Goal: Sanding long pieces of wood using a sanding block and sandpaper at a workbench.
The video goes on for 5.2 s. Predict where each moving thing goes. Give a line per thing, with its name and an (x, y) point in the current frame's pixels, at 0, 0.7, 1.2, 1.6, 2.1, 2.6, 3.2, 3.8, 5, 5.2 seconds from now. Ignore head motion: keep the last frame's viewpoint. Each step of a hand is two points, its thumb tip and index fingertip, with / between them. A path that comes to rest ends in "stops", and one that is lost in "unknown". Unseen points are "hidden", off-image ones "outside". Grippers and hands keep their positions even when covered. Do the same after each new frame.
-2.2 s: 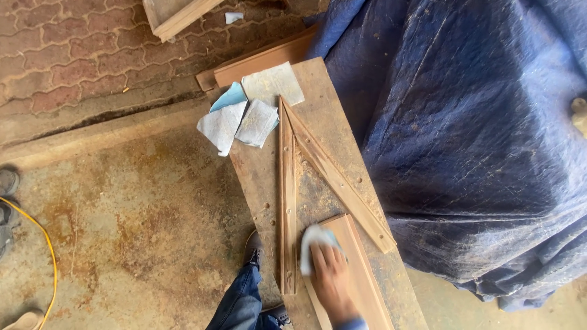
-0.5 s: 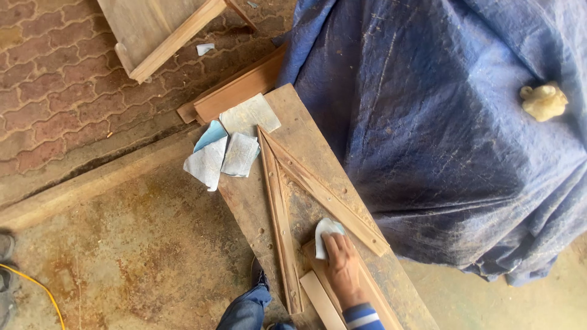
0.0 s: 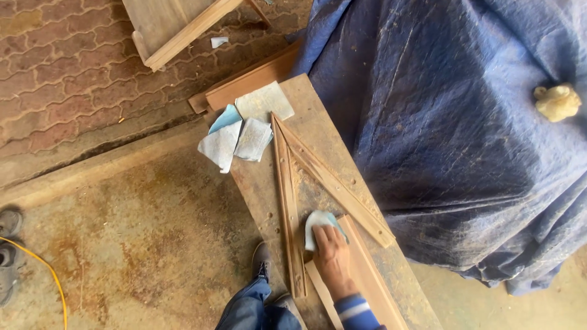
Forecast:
folded white and blue sandpaper with dark abrasive side: (321, 226) (341, 287) (352, 315) outside (367, 318) (345, 292) (366, 323) (397, 328) outside outside
folded brown sandpaper: hidden (280, 266) (340, 233) (341, 232) (338, 226) (339, 224) (334, 223) (338, 227) (367, 291) (369, 271)
right hand: (323, 249)/(316, 233) (339, 312)/(336, 290) outside/(348, 315) outside/(357, 325) (359, 322)/(376, 317) (341, 303)/(359, 298) (362, 329)/(375, 324) outside/(397, 324) outside/(364, 320) outside

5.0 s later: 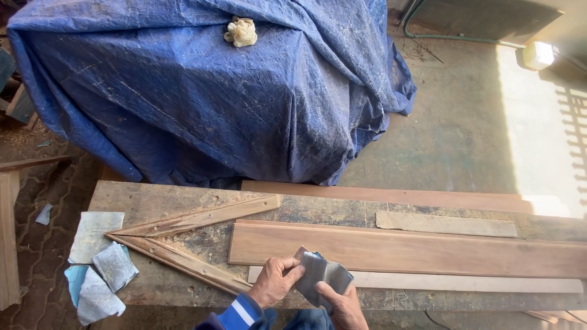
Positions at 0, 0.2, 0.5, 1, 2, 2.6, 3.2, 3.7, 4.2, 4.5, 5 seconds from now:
folded white and blue sandpaper with dark abrasive side: (325, 279) (348, 264) (339, 263) (371, 261) (349, 260) (344, 234) (342, 239) (384, 241) (397, 263) (316, 251) (342, 251)
folded brown sandpaper: (299, 257) (289, 243) (249, 228) (251, 231) (253, 229) (251, 249) stops
left hand: (303, 270)/(305, 274) (291, 255)/(292, 253) (257, 246)/(259, 238) (259, 252)/(262, 241) (249, 244)/(254, 227) (244, 267)/(255, 247) (239, 268)/(254, 248) (240, 267)/(254, 248) (241, 268)/(253, 250) (242, 267)/(250, 251) (253, 263)/(252, 247)
right hand: (323, 280)/(322, 269) (342, 269)/(347, 264) (334, 269)/(336, 257) (356, 263)/(360, 259) (332, 264)/(333, 258) (340, 238)/(341, 233) (339, 250)/(340, 241) (370, 246)/(372, 241) (381, 262)/(380, 258) (328, 260)/(325, 247) (354, 263)/(348, 248)

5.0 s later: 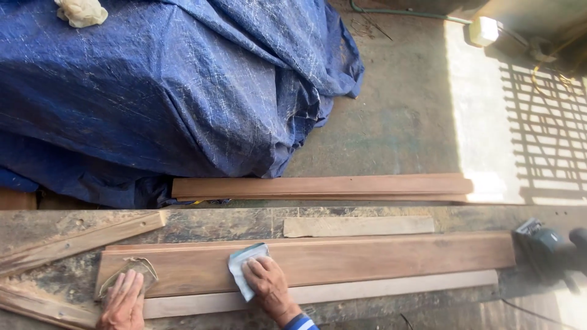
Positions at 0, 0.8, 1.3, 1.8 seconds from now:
folded white and blue sandpaper with dark abrasive side: (247, 268) (330, 266) (290, 260) (273, 262)
folded brown sandpaper: (134, 277) (217, 262) (220, 265) (222, 264)
left hand: (142, 293)/(140, 274) (227, 276)/(220, 258) (233, 273)/(223, 257) (234, 273)/(224, 257)
right hand: (261, 280)/(253, 264) (335, 277)/(329, 264) (305, 269)/(291, 259) (283, 269)/(270, 264)

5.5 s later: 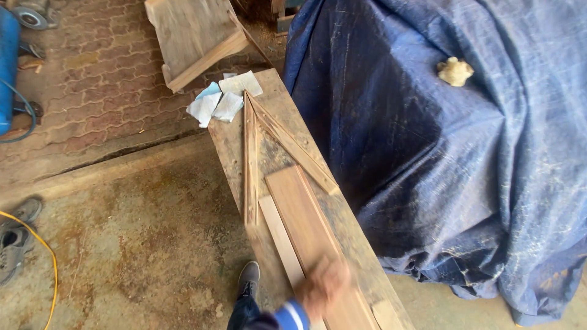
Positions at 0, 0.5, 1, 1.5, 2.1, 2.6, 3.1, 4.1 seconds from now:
folded white and blue sandpaper with dark abrasive side: hidden (292, 168) (303, 211) (315, 255) (295, 231) (288, 211) (288, 182) (287, 220)
folded brown sandpaper: (336, 267) (259, 171) (255, 159) (261, 163) stops
left hand: (342, 284)/(348, 272) (253, 181)/(257, 182) (248, 166)/(253, 161) (254, 169)/(260, 168) (254, 173)/(258, 179) (251, 173)/(254, 179) (254, 173)/(258, 177) (253, 172)/(257, 174)

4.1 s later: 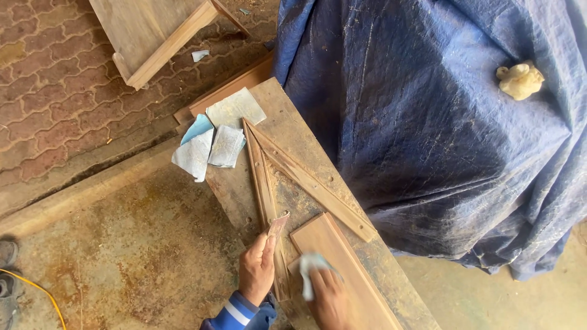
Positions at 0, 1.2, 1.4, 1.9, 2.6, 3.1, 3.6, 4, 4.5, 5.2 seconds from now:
folded white and blue sandpaper with dark abrasive side: (315, 271) (369, 310) (322, 243) (381, 312) hidden hidden hidden outside (345, 270) (354, 295)
folded brown sandpaper: (278, 225) (280, 224) (277, 224) (279, 223) (385, 324) (347, 273) (310, 240) (316, 242) (318, 243) (320, 244)
left hand: (272, 237)/(276, 233) (273, 239)/(276, 241) (271, 239)/(273, 243) (273, 239)/(275, 235) outside/(385, 322) (351, 283)/(356, 280) (309, 254)/(312, 241) (311, 256)/(317, 239) (311, 261)/(321, 243) (312, 262)/(322, 245)
right hand: (309, 282)/(309, 270) (362, 314)/(360, 299) (319, 261)/(322, 247) (367, 329)/(376, 307) unknown

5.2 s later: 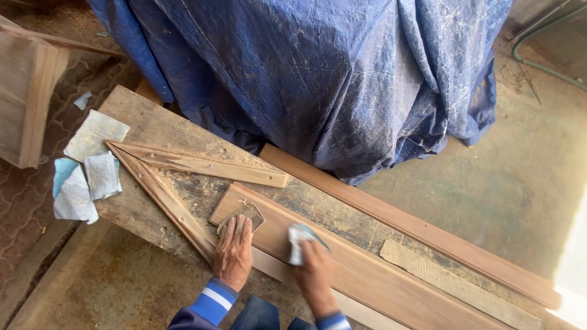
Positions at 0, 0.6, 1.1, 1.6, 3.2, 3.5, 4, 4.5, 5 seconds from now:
folded white and blue sandpaper with dark abrasive side: (304, 242) (315, 244) (344, 270) hidden (435, 304) (336, 272) (417, 305) outside (410, 301)
folded brown sandpaper: (245, 218) (242, 218) (240, 217) (226, 210) (248, 213) (289, 239) (336, 256) (342, 260) (347, 262)
left hand: (246, 237)/(246, 218) (246, 237)/(245, 217) (245, 235)/(242, 216) (223, 221)/(223, 218) (251, 231)/(245, 213) (298, 253)/(292, 236) (346, 267)/(339, 250) (349, 273)/(344, 254) (351, 276)/(351, 256)
right hand: (309, 260)/(308, 245) (315, 263)/(318, 243) (347, 282)/(351, 270) unknown

